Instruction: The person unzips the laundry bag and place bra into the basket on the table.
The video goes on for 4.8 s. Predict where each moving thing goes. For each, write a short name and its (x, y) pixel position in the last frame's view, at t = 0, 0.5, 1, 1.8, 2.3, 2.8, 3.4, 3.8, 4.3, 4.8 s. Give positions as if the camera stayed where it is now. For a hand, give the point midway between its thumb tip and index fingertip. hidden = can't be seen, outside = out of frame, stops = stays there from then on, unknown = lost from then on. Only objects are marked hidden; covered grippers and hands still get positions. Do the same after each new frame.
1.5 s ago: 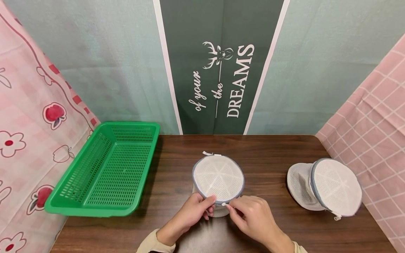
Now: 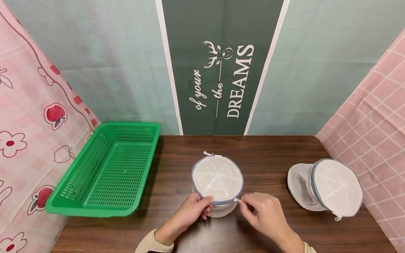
right hand: (249, 208) (250, 207) (252, 204) (256, 200) (257, 196) (259, 192) (259, 188) (259, 185) stops

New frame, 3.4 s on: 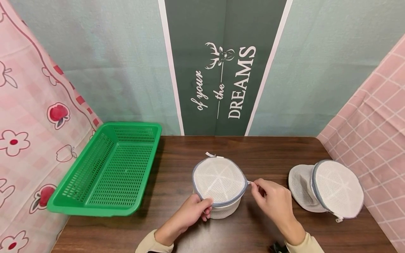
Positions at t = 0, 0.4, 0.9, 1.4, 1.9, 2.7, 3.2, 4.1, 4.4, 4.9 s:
left hand: (216, 210) (216, 209) (216, 209) (215, 206) (213, 201) (211, 196) (206, 189) (217, 205) stops
right hand: (260, 189) (260, 185) (259, 183) (260, 184) (261, 189) (261, 195) (258, 201) (257, 203) (254, 205) (251, 209)

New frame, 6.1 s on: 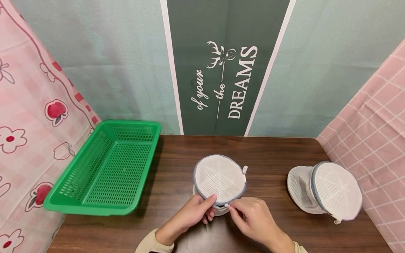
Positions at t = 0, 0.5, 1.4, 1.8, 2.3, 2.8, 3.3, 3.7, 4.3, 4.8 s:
right hand: (236, 215) (233, 214) (237, 213) (241, 212) (245, 210) (251, 209) (252, 205) (256, 201) (258, 197) (259, 195)

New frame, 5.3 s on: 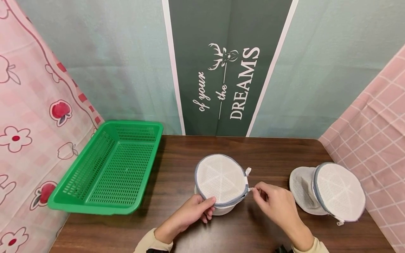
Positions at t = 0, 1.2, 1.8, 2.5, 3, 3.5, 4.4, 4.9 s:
left hand: (219, 209) (197, 192) (196, 184) (200, 185) (201, 187) stops
right hand: (260, 194) (260, 193) (244, 189) (220, 193) (210, 202) (212, 202) (216, 198) (230, 184)

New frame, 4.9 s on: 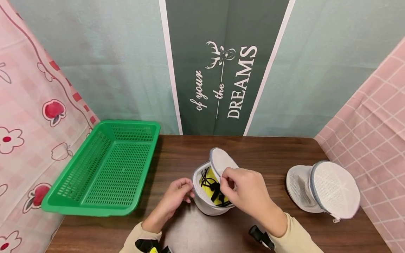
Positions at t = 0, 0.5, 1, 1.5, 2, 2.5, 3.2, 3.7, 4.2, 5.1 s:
right hand: (229, 184) (248, 175) (273, 170) (289, 171) (300, 180) (299, 193) (287, 206) (284, 205) (281, 203) (260, 207)

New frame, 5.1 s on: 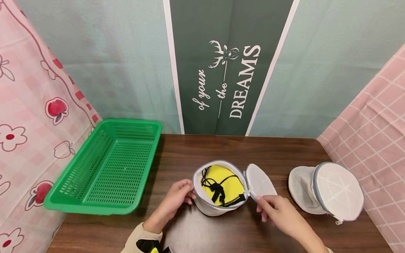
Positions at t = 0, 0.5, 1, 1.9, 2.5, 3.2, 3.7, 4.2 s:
left hand: (198, 190) (198, 190) (198, 190) (200, 189) (209, 187) (225, 177) (242, 183) (237, 185)
right hand: (262, 208) (248, 214) (245, 212) stops

